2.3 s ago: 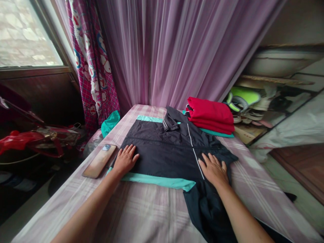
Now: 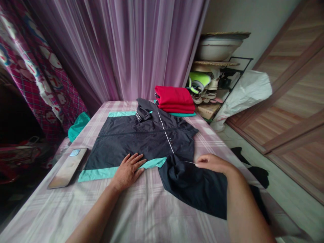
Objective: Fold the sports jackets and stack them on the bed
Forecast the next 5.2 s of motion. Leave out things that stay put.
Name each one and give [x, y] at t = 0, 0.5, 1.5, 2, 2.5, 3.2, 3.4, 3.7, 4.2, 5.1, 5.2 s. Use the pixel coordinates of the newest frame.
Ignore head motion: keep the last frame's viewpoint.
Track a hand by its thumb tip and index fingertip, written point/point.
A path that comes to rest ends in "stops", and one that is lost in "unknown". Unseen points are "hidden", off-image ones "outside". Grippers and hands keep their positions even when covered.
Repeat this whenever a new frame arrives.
dark sports jacket with mint panels: [146, 136] [143, 135] [143, 134] [143, 133] [146, 129] [147, 131] [150, 140] [149, 142] [149, 142] [149, 139] [149, 139]
left hand: [143, 169]/[147, 160] [144, 171]/[147, 159] [128, 163]/[126, 158] [114, 167]/[116, 164] [113, 136]/[111, 134] [100, 142]/[98, 136] [98, 153]/[101, 147] [102, 155]/[104, 151] [110, 153]/[110, 156] [138, 160]/[139, 150] [138, 160]/[139, 150]
right hand: [196, 163]/[197, 166] [188, 152]/[185, 151] [166, 129]/[160, 121] [166, 100]/[165, 100] unknown

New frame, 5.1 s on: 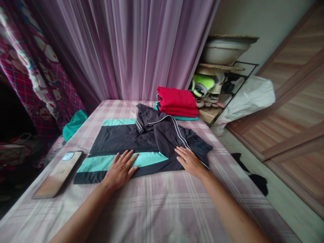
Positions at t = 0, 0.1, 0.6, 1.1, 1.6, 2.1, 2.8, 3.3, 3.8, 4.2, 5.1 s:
left hand: [136, 166]/[138, 154] [137, 166]/[138, 154] [127, 165]/[128, 153] [119, 164]/[120, 153] [118, 164]/[119, 153] [116, 165]/[118, 153] [138, 138]/[138, 133] [147, 125]/[148, 121] unknown
right hand: [179, 157]/[174, 150] [178, 155]/[173, 147] [161, 157]/[162, 148] [158, 153]/[161, 143] [171, 152]/[169, 145] [191, 138]/[186, 138] [188, 138]/[184, 138] [188, 138]/[184, 137] [191, 137]/[189, 139] [196, 138]/[192, 140] [185, 154]/[178, 152]

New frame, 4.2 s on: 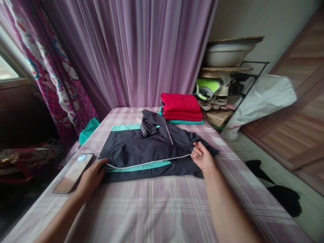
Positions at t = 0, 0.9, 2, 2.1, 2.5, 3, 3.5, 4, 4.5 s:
left hand: [103, 167]/[108, 159] [100, 167]/[109, 159] [131, 156]/[128, 148] [131, 156]/[128, 148] [132, 156]/[129, 148] [132, 157]/[129, 148] [147, 154]/[147, 147] [123, 160]/[121, 151] [124, 161]/[121, 151]
right hand: [198, 141]/[194, 144] [188, 158]/[181, 157] [189, 158]/[190, 155] [191, 159]/[192, 160] [183, 153]/[181, 148] [154, 157]/[155, 148] [161, 157]/[161, 149] [161, 157]/[161, 149] [135, 157]/[138, 149]

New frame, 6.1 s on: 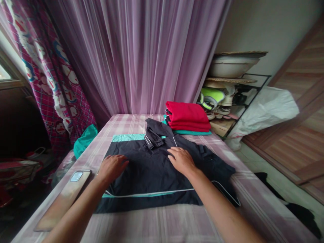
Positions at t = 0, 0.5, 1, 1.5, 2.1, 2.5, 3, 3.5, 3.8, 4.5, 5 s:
dark sports jacket with mint panels: [161, 167] [159, 168] [157, 166] [160, 171] [160, 170] [158, 171] [159, 169] [160, 170] [159, 174] [161, 168] [159, 168]
left hand: [127, 162]/[127, 162] [151, 150]/[152, 142] [131, 134]/[136, 131] [133, 180]/[147, 183] [101, 164]/[104, 160] [72, 110]/[70, 99] [77, 124]/[75, 117] [117, 113]/[115, 109] [138, 111]/[140, 103] [129, 156]/[131, 151] [126, 143]/[127, 138]
right hand: [170, 156]/[167, 151] [170, 136]/[169, 132] [180, 134]/[177, 130] [177, 142]/[171, 131] [163, 145]/[159, 137] [174, 143]/[174, 130] [183, 140]/[182, 138] [160, 139]/[160, 124] [154, 120]/[156, 108] [216, 150]/[213, 143] [201, 148]/[201, 153]

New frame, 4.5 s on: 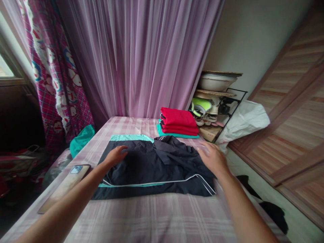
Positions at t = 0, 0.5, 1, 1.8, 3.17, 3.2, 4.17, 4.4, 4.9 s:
dark sports jacket with mint panels: [154, 165] [153, 165] [151, 168] [153, 173] [151, 170] [152, 169] [153, 171] stops
left hand: [126, 152]/[128, 149] [124, 141]/[125, 138] [121, 141]/[122, 138] [117, 148]/[119, 148] [113, 160]/[121, 154] [113, 160]/[121, 154] unknown
right hand: [199, 148]/[198, 143] [189, 147]/[188, 151] [176, 143]/[177, 139] [188, 156]/[187, 159] unknown

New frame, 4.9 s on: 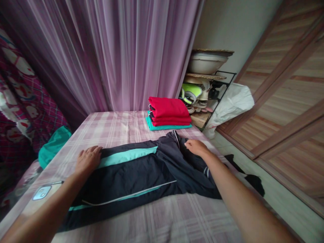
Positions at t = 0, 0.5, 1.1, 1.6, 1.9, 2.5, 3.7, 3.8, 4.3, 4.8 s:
dark sports jacket with mint panels: [145, 173] [149, 173] [149, 174] [151, 171] [151, 170] [149, 169] [149, 168] [148, 166] [148, 166] [151, 170]
left hand: [100, 152]/[102, 148] [110, 164]/[112, 155] [89, 168]/[97, 151] [104, 200]/[106, 176] [78, 179]/[89, 170] [128, 233]/[130, 225] [145, 200]/[140, 207] [138, 198]/[132, 207] [129, 214]/[132, 213] outside/[120, 239]
right hand: [186, 144]/[186, 147] [213, 172]/[208, 172] [172, 139]/[166, 135] [168, 146]/[162, 142] [170, 139]/[167, 140] [183, 150]/[178, 152] [171, 146]/[168, 147] [177, 148]/[175, 149] [179, 159]/[173, 151] [177, 160]/[173, 159]

